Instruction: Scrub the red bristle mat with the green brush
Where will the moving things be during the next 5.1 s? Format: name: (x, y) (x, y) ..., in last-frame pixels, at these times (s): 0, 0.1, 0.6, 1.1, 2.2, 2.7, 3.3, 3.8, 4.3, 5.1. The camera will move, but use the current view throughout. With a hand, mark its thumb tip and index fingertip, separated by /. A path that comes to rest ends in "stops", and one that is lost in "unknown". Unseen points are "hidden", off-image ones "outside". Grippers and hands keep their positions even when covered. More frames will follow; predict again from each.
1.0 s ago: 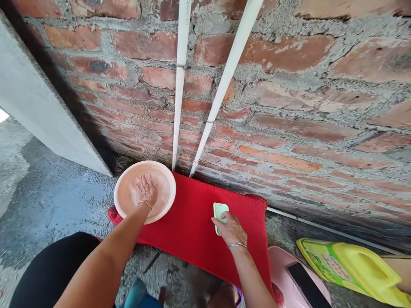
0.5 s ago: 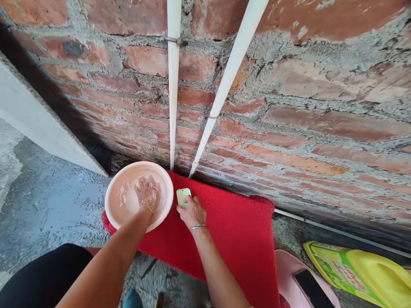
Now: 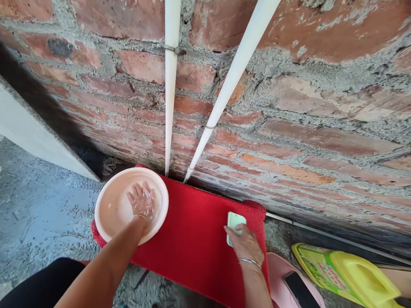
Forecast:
green scrub brush: (236, 227) (243, 230) (191, 198) (239, 216) (239, 219) (182, 204) (221, 232) (205, 226) (244, 252) (231, 286)
right hand: (226, 224)/(231, 228) (234, 226)/(239, 231) (186, 203)/(190, 201) (232, 214)/(238, 218) (226, 214)/(233, 212) (178, 210)/(183, 206) (213, 234)/(221, 232) (199, 231)/(206, 225) (235, 251)/(243, 249) (223, 292)/(231, 286)

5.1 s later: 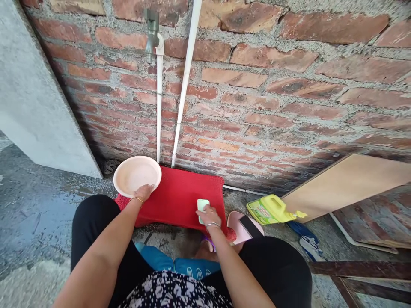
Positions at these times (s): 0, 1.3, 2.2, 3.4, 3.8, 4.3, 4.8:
green scrub brush: (203, 210) hidden (197, 211) (194, 203) (192, 212) (182, 214) (215, 222)
left hand: (152, 186)/(150, 189) (150, 195)/(151, 191) (150, 194)/(152, 191) stops

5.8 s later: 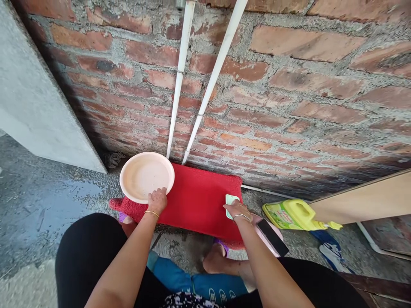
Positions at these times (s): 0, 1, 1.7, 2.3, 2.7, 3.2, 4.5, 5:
green scrub brush: (232, 204) (230, 198) (193, 194) (212, 189) (190, 179) hidden (183, 172) (225, 177)
right hand: (224, 203)/(230, 202) (222, 197)/(228, 197) (189, 199)/(194, 195) (206, 191)/(211, 190) (187, 185)/(191, 182) unknown

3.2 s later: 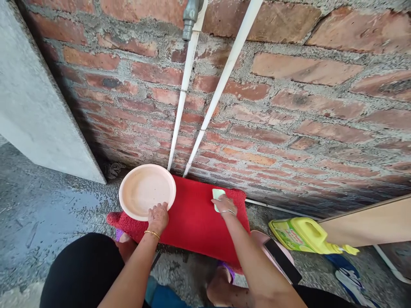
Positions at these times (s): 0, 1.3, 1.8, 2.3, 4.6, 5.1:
green scrub brush: hidden (185, 186) (228, 193) (208, 196) (208, 215) (212, 219)

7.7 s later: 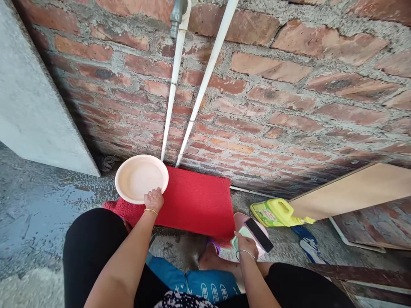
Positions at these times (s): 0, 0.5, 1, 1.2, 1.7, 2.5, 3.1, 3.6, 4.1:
green scrub brush: hidden (169, 196) (210, 204) (238, 221) (175, 192) (243, 222) (171, 186) (184, 187) (198, 187)

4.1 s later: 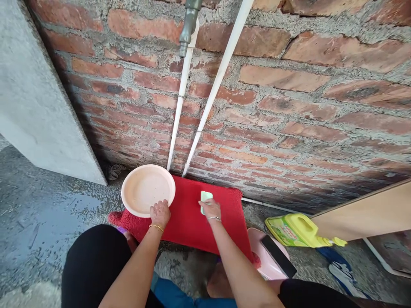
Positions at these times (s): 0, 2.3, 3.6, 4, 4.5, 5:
green scrub brush: (206, 200) hidden (231, 202) (177, 181) (244, 198) hidden

